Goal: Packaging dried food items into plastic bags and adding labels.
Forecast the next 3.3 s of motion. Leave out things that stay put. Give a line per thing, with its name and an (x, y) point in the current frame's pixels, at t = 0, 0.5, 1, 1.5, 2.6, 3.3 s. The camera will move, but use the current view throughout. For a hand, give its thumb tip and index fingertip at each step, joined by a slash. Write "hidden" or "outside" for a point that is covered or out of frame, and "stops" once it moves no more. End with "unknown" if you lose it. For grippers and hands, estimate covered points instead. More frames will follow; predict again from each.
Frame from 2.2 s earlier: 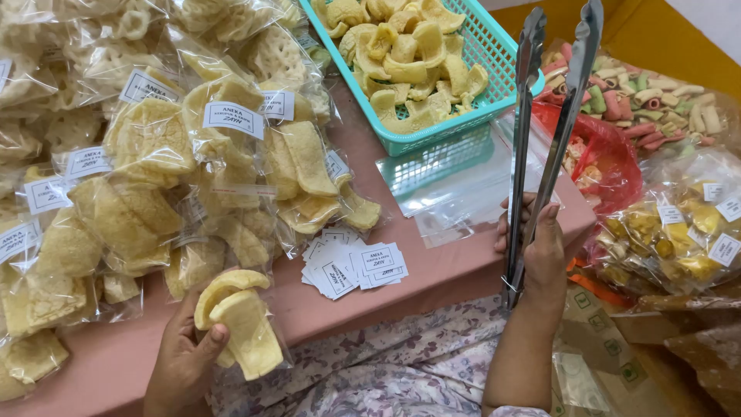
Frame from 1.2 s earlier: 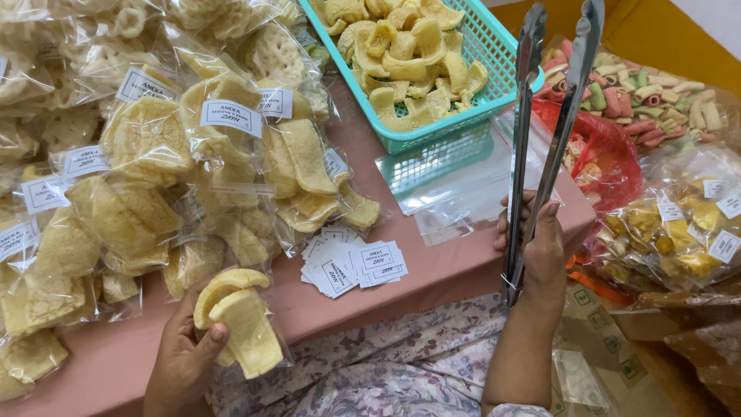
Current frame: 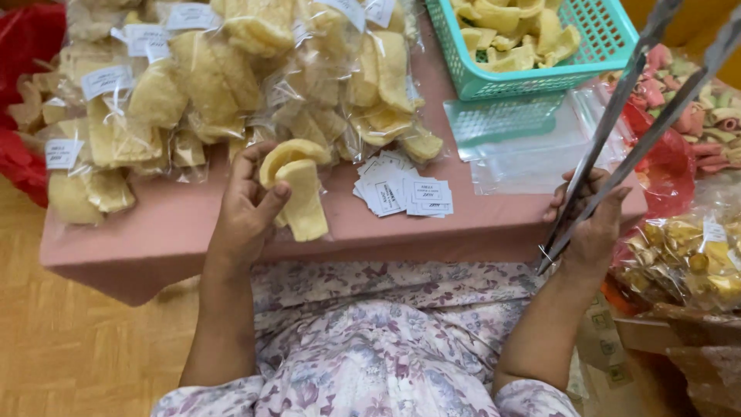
metal tongs: (631, 133) (610, 230) (627, 250) (627, 249) (535, 274) (505, 292)
clear bag of yellow crackers: (296, 180) (303, 205) (309, 200) stops
white printed paper label: hidden hidden hidden hidden (372, 289) (348, 274)
left hand: (286, 185)/(275, 147) (297, 211)/(242, 157) (409, 239)/(411, 220) (430, 210)/(429, 183) (360, 275)/(365, 282) (338, 256)/(340, 270)
right hand: (631, 189)/(569, 176) (624, 303)/(591, 269) (638, 322)/(598, 284) (637, 308)/(598, 281) (549, 326)/(552, 290) (547, 320)/(571, 299)

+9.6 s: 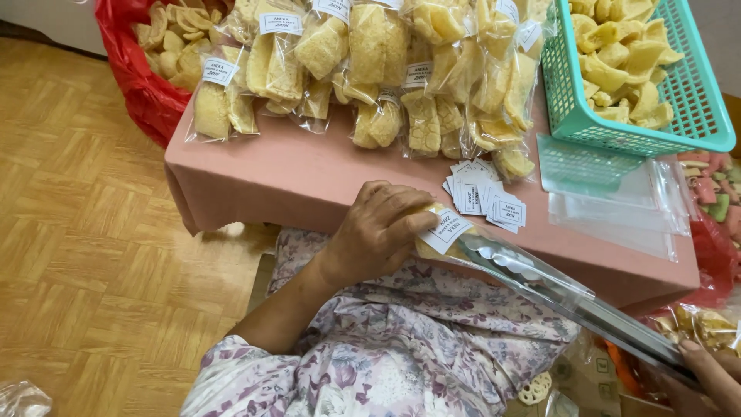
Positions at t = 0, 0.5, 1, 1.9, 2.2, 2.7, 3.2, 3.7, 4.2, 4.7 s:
metal tongs: hidden hidden hidden (677, 49) (618, 67) (673, 106) stops
clear bag of yellow crackers: (446, 237) (447, 239) (441, 239) (416, 227) (415, 224) (444, 263) (443, 285) (437, 301) (429, 309) (434, 278)
white printed paper label: (446, 229) (447, 231) (445, 230) hidden hidden hidden hidden (440, 279) (423, 289) (458, 278)
left hand: (425, 231)/(438, 218) (428, 234)/(439, 222) (425, 230)/(439, 220) (423, 240)/(415, 184) (396, 208)/(416, 183) (439, 246)/(445, 220) (442, 242)/(449, 236) (437, 254)/(444, 245) (414, 271)/(426, 269) (436, 294)/(433, 250)

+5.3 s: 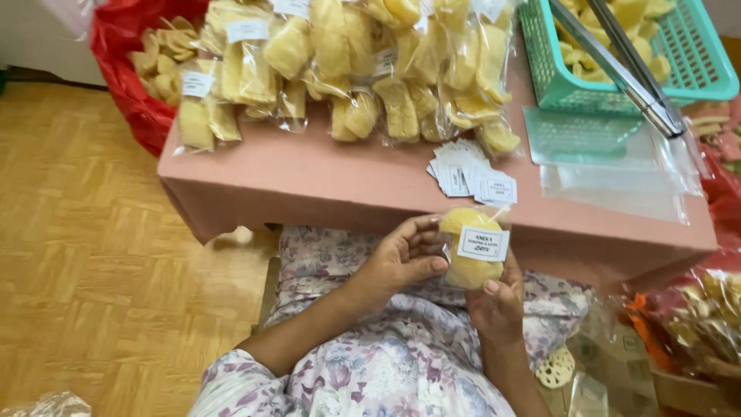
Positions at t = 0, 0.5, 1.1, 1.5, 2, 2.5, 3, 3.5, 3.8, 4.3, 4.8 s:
clear bag of yellow crackers: (475, 247) (447, 208) outside outside outside outside stops
white printed paper label: (483, 243) (458, 216) outside outside outside outside stops
clear plastic bag: hidden hidden hidden hidden hidden hidden (617, 179) (601, 179) (605, 171) (490, 258) (477, 257)
left hand: (446, 268)/(441, 218) (419, 216)/(409, 173) outside outside outside outside (436, 201)/(444, 190) (483, 261)/(485, 259) (465, 277)/(474, 262) (486, 228)/(498, 224) (464, 212)/(478, 205)
right hand: (490, 284)/(492, 233) (457, 252)/(462, 202) (485, 249)/(482, 219) (490, 253)/(485, 226) (491, 263)/(487, 238) (516, 209)/(525, 202) (585, 137)/(600, 142) (595, 135)/(603, 139) (619, 154)/(620, 162) (490, 312)/(501, 308) (491, 315)/(499, 311)

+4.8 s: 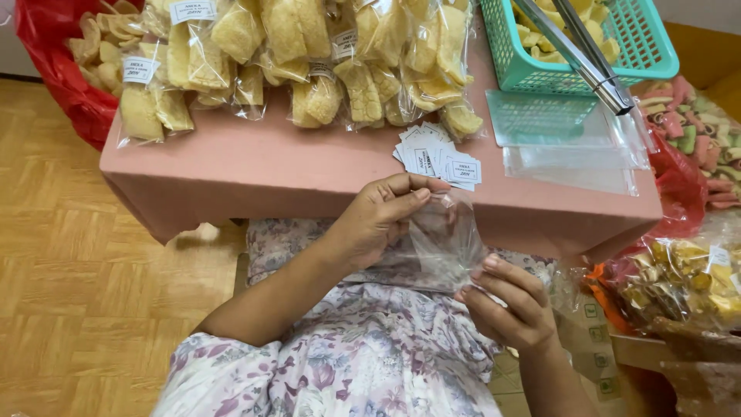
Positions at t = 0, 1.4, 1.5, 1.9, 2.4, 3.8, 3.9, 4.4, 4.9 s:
metal tongs: (573, 44) (573, 44) (573, 44) (573, 44) outside outside outside outside outside
clear plastic bag: (445, 240) (414, 204) (402, 201) (475, 223) (406, 132) (365, 119) stops
left hand: (430, 196)/(443, 189) (484, 261)/(501, 236) (485, 272)/(501, 248) (430, 261)/(456, 152) (408, 167)/(436, 104) (380, 150)/(390, 97) (380, 149)/(391, 96) (382, 149)/(390, 94) (377, 156)/(388, 96)
right hand: (460, 295)/(467, 291) (429, 224)/(440, 200) (427, 229)/(430, 207) (460, 258)/(428, 223) (558, 33)/(596, 0) (644, 4)/outside outside outside outside

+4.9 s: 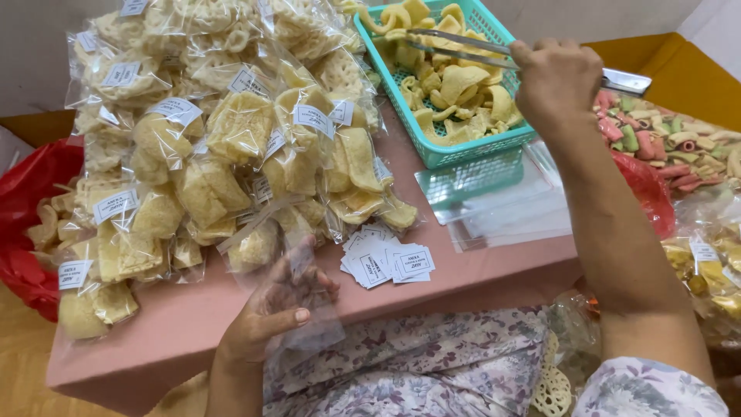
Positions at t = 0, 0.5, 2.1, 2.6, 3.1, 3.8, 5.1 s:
metal tongs: (515, 58) (604, 76) hidden hidden (515, 252) (446, 282) (481, 270)
clear plastic bag: (289, 281) (294, 284) (268, 312) (289, 357) (339, 354) (369, 293) (308, 313)
curved yellow cracker: hidden (515, 42) hidden hidden (298, 356) hidden (275, 324)
left hand: (307, 315)/(310, 240) (312, 314)/(308, 238) (287, 343)/(284, 252) (268, 345)/(235, 287) (336, 374)/(296, 317) (355, 375)/(291, 294) (264, 334)/(261, 313)
right hand: (534, 69)/(512, 48) (627, 111)/(635, 82) unknown

